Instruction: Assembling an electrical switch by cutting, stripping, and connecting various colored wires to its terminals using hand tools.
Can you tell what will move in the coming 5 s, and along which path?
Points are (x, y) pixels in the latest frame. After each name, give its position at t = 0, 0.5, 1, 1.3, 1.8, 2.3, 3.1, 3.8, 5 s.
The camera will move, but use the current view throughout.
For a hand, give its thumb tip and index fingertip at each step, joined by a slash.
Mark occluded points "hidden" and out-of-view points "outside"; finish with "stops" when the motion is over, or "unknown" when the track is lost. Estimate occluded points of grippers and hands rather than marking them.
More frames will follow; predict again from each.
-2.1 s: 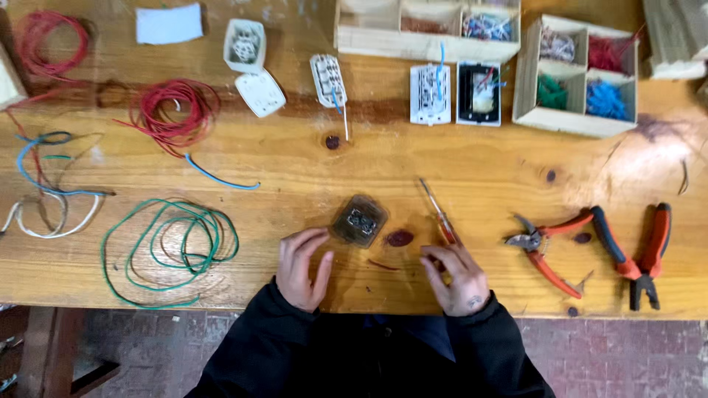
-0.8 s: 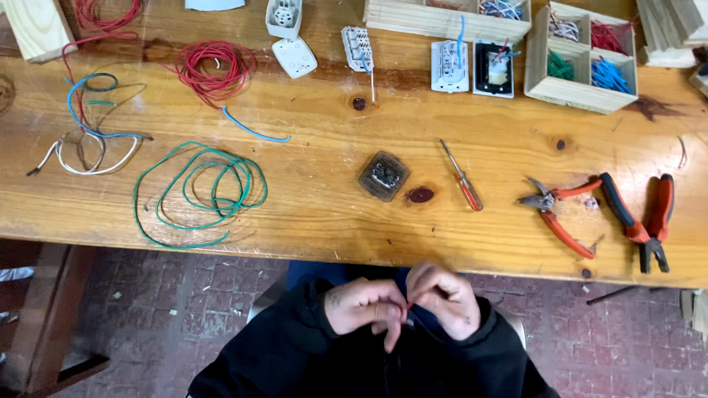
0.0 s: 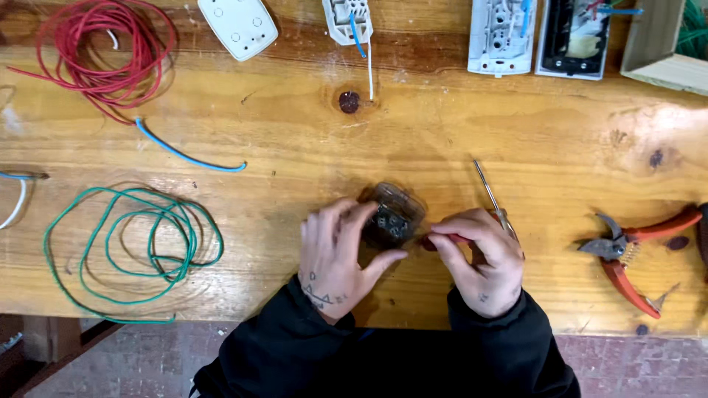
dark translucent electrical switch: (392, 218) (396, 220) (394, 220) (393, 217) (391, 214) (391, 229) (391, 250) (384, 244) (382, 243)
short red wire: (445, 238) (438, 241) (428, 242) (407, 252) (401, 244) (411, 251) (376, 245) (379, 235) (392, 244)
orange-handled screwdriver: (497, 208) (497, 208) (497, 208) (497, 208) (497, 208) (498, 216) (461, 311) (452, 293) (440, 272)
left hand: (406, 250)/(370, 198) (399, 245)/(381, 206) (399, 248)/(382, 205) (396, 247)/(383, 202) (396, 247)/(384, 204) (408, 267)/(376, 201) (393, 273)/(397, 247) (384, 261)/(395, 233) (392, 260)/(399, 235)
right hand: (433, 234)/(442, 226) (423, 238)/(418, 232) (409, 239)/(408, 232) (391, 245)/(388, 236) (384, 244)/(380, 235) (482, 242)/(517, 217) (479, 346)/(484, 327) (474, 324)/(467, 315) (436, 289)/(451, 268)

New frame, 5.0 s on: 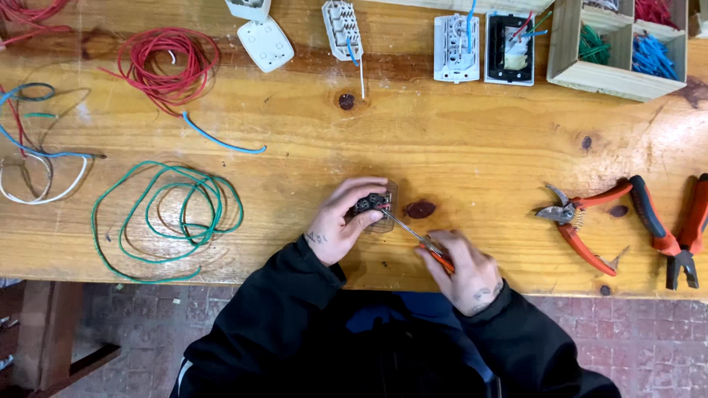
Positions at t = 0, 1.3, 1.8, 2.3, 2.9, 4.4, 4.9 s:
dark translucent electrical switch: (374, 205) (377, 230) (373, 232) (376, 221) (370, 203) (380, 164) (379, 169)
short red wire: (382, 206) (389, 226) (380, 223) (379, 210) (378, 195) (383, 153) (381, 155)
orange-handled screwdriver: (425, 242) (415, 264) (424, 260) (425, 253) (422, 235) (437, 182) (432, 190)
left hand: (381, 209)/(386, 188) (383, 234)/(389, 216) (384, 232)/(386, 215) (385, 222)/(388, 207) (381, 206)/(383, 191) (391, 166)/(393, 146) (390, 171)/(392, 152)
right hand: (421, 251)/(432, 230) (427, 259)/(411, 272) (434, 272)/(431, 257) (443, 243)/(417, 262) (427, 242)/(431, 232) (435, 187)/(440, 177) (424, 190)/(431, 184)

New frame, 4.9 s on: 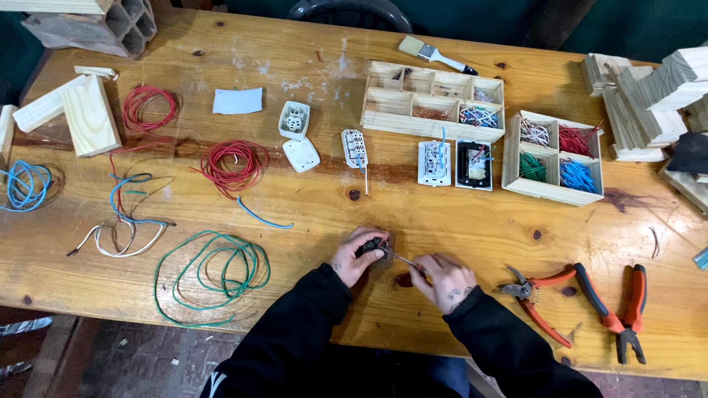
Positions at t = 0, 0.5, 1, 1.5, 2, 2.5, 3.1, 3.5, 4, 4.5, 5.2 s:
dark translucent electrical switch: (376, 248) (373, 245) (368, 243) (372, 248) (367, 244) (393, 261) (401, 288) (385, 278) (373, 246) stops
short red wire: (378, 237) (376, 238) (370, 235) (375, 242) (364, 235) (377, 240) (410, 301) hidden hidden hidden hidden
orange-handled screwdriver: (416, 266) (416, 269) (417, 263) (413, 264) (463, 280) (449, 282) stops
blue wire length: (263, 220) (263, 220) (263, 220) (263, 220) (263, 220) (263, 220) (263, 220) (263, 220) (272, 224) (299, 237) (395, 280)
orange and black pliers: (624, 327) (624, 327) (624, 327) (624, 327) (624, 327) (624, 327) (624, 327) (624, 327) (624, 327) (629, 310) (598, 301)
left hand: (384, 250)/(386, 236) (382, 248)/(382, 233) (373, 243)/(376, 229) (377, 248)/(379, 234) (368, 243)/(372, 230) (383, 267)/(389, 238) (383, 301)/(400, 265) (327, 265)/(330, 240) (266, 230)/(261, 223) (277, 251)/(269, 236) (399, 301)/(394, 313)
right hand: (410, 266)/(415, 262) (425, 260)/(417, 256) (423, 274)/(423, 259) (416, 274)/(417, 261) (468, 288)/(458, 286) (451, 296)/(459, 283) (399, 306)/(419, 271) (380, 291)/(397, 263) (382, 284)/(406, 248) (573, 299)/(638, 283) (650, 303)/(678, 299)

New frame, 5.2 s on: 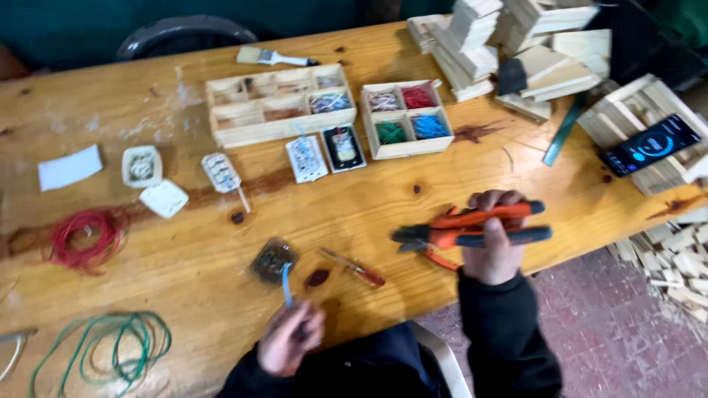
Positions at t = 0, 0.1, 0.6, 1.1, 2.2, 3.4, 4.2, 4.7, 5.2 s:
blue wire length: (288, 290) (310, 298) (265, 303) (282, 311) (275, 293) (276, 303) (267, 307) (247, 331) hidden
orange and black pliers: (442, 234) (390, 239) (276, 293) (291, 292) (302, 303) (298, 314) (288, 315) (283, 329) (277, 331)
left hand: (306, 306)/(307, 320) (326, 306)/(338, 307) (307, 299)/(289, 311) (297, 309)/(295, 300) (276, 301)/(273, 297) (278, 315)/(267, 315) (271, 314)/(270, 318) (266, 330)/(255, 260) (283, 333)/(280, 317)
right hand: (482, 218)/(501, 206) (441, 254)/(452, 232) (343, 337)/(336, 296) (333, 330)/(319, 316) (326, 344)/(309, 305) (319, 332)/(317, 321) (318, 345)/(320, 342) (320, 353)/(304, 344) (328, 356)/(304, 348)

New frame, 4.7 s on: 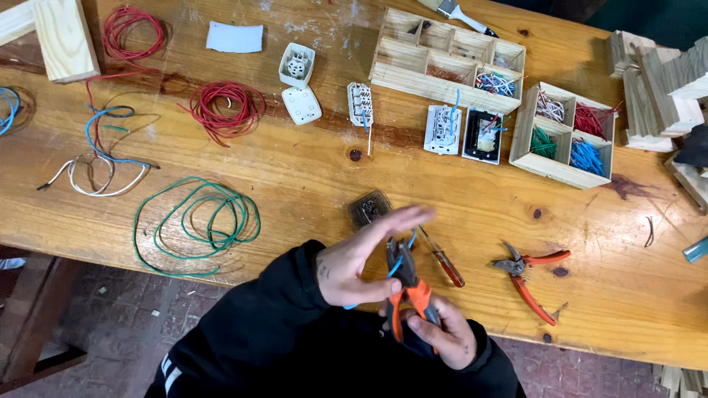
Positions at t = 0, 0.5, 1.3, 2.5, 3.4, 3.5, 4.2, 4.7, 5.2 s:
blue wire length: (392, 272) hidden hidden hidden (237, 169) stops
short blue wire piece: hidden (404, 268) (398, 313) (363, 259) hidden hidden (348, 262) hidden hidden
orange and black pliers: (410, 285) (413, 286) (400, 329) (508, 298) (623, 271) (621, 270) (613, 266) stops
orange pruning shears: (518, 266) (518, 266) (518, 266) (518, 266) (518, 266) (518, 266) (521, 268) (547, 261) (451, 281)
left hand: (404, 280)/(418, 209) (402, 288)/(396, 270) (391, 326)/(397, 311) (356, 260)/(346, 252) (235, 163)/(235, 157) (237, 178)/(237, 180) (339, 271)/(335, 268) (341, 266)/(336, 267) (408, 279)/(412, 256)
right hand: (412, 320)/(393, 303) (423, 329)/(397, 307) (381, 364)/(368, 370) (510, 330)/(469, 310) (601, 276)/(634, 286) (601, 275)/(634, 283) (516, 298)/(551, 252) (505, 277)/(502, 247) (446, 310)/(418, 282)

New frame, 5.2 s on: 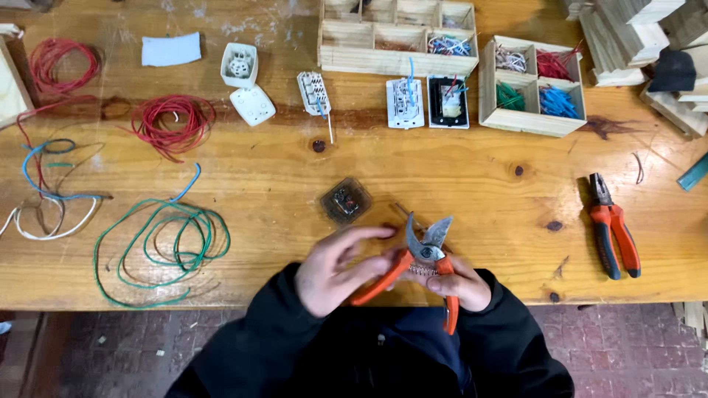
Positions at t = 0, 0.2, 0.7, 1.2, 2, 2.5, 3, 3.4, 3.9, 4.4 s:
orange pruning shears: (427, 253) (428, 270) (457, 276) (487, 241) (536, 127) (507, 98) (516, 143) (553, 108) (519, 105) (559, 137)
left hand: (384, 261)/(386, 237) (411, 270)/(406, 270) (418, 281)/(412, 273) (476, 233)/(468, 234) (406, 32)/(397, 36) (470, 197)/(470, 175) (462, 224)/(448, 221) (465, 223)/(418, 211) (455, 223)/(433, 189) (392, 185)/(394, 192)
right hand: (430, 286)/(397, 263) (434, 293)/(401, 281) (470, 304)/(419, 313) (503, 263)/(446, 270) (535, 153)/(487, 144) (516, 111)/(463, 95) (506, 160)/(472, 127) (539, 126)/(508, 98) (553, 101)/(495, 134) (565, 148)/(527, 157)

